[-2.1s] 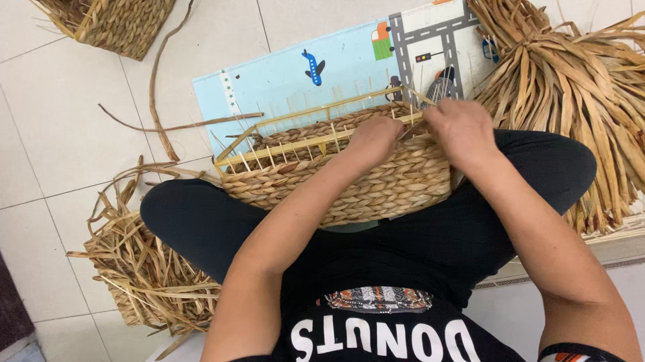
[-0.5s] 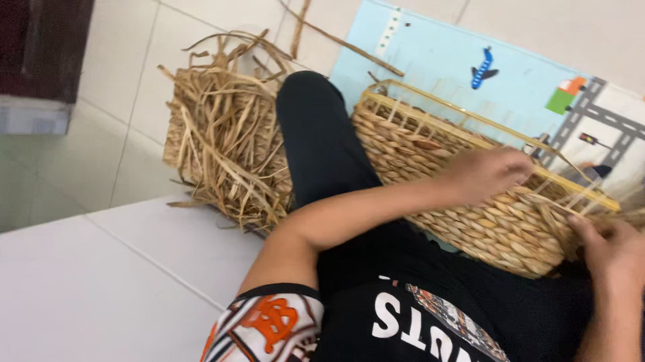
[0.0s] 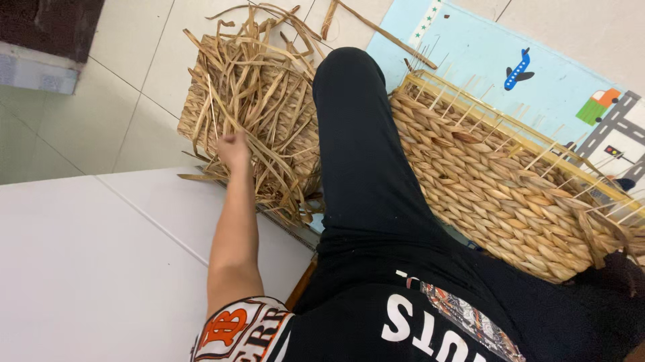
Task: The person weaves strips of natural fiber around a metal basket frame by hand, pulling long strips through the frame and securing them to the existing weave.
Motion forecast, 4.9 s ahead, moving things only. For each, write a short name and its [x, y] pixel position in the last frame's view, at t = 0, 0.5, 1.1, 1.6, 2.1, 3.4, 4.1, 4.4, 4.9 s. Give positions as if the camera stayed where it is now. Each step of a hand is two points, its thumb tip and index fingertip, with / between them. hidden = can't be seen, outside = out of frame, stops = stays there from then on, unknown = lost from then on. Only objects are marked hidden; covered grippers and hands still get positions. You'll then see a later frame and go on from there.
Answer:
partly woven basket with yellow metal frame: [502, 204] [521, 203] stops
long tan fiber strip: [245, 85] [279, 63] [494, 193] [487, 242] [481, 284] [520, 262] [527, 268] [537, 274] outside
thin fiber strip with dark brown end: hidden hidden hidden [300, 109] [335, 96] [582, 202] outside outside outside
left hand: [240, 130]/[235, 135] [279, 111]/[278, 116] [377, 179]/[381, 170] [307, 132]/[307, 133] [338, 119]/[342, 122] [465, 179]/[472, 171] [506, 220]/[523, 207] [531, 222]/[549, 210] [556, 191]/[564, 186]

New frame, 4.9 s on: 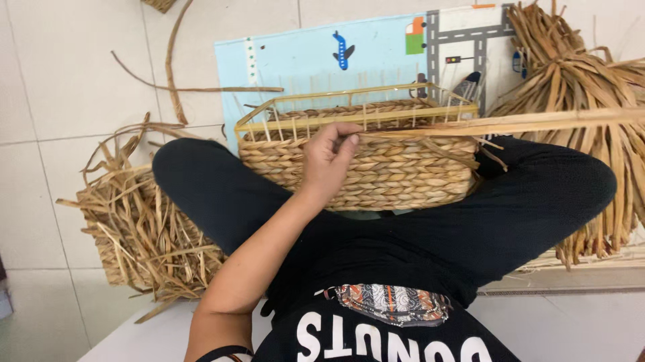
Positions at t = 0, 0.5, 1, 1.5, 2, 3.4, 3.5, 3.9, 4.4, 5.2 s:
partly woven basket with yellow metal frame: [358, 153] [358, 153] [345, 149] [345, 145] [349, 151] stops
long tan fiber strip: [514, 125] [552, 174] [562, 170] [555, 168] [559, 140] [550, 143] [548, 143] [484, 165] [541, 153] [521, 124]
thin fiber strip with dark brown end: [504, 119] [543, 158] [546, 145] [545, 138] [560, 131] [561, 138] [559, 138] [485, 159] [542, 149] [542, 123]
left hand: [357, 137]/[359, 129] [427, 151]/[429, 145] [405, 145]/[407, 141] [412, 130]/[410, 122] [422, 135]/[422, 130] [422, 129]/[414, 134] [422, 129]/[413, 134] [425, 131]/[419, 125] [423, 134]/[427, 132] [430, 136]/[430, 129]
right hand: [509, 136]/[524, 107] [446, 155]/[446, 145] [434, 145]/[442, 139] [429, 145]/[432, 133] [460, 123]/[472, 116] [457, 160]/[457, 147] [456, 153]/[457, 145] [495, 163]/[496, 160] [455, 159]/[458, 149] [453, 147]/[460, 137]

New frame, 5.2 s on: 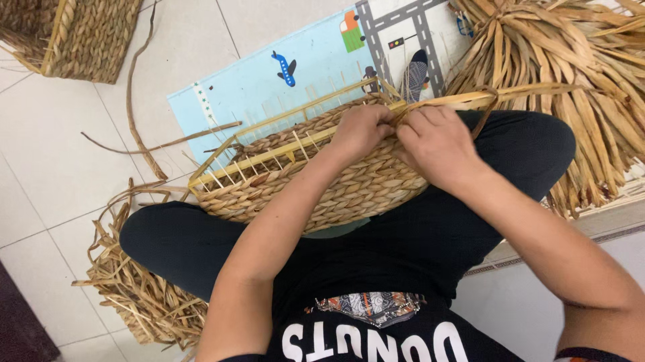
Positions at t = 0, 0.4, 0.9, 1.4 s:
long tan fiber strip: [474, 100] [470, 130] [450, 100] [487, 105]
thin fiber strip with dark brown end: [494, 94] [495, 121] [498, 97] [513, 93]
right hand: [407, 139]/[410, 129] [404, 153]/[406, 149] [405, 127]/[403, 126] [413, 127]/[412, 98]

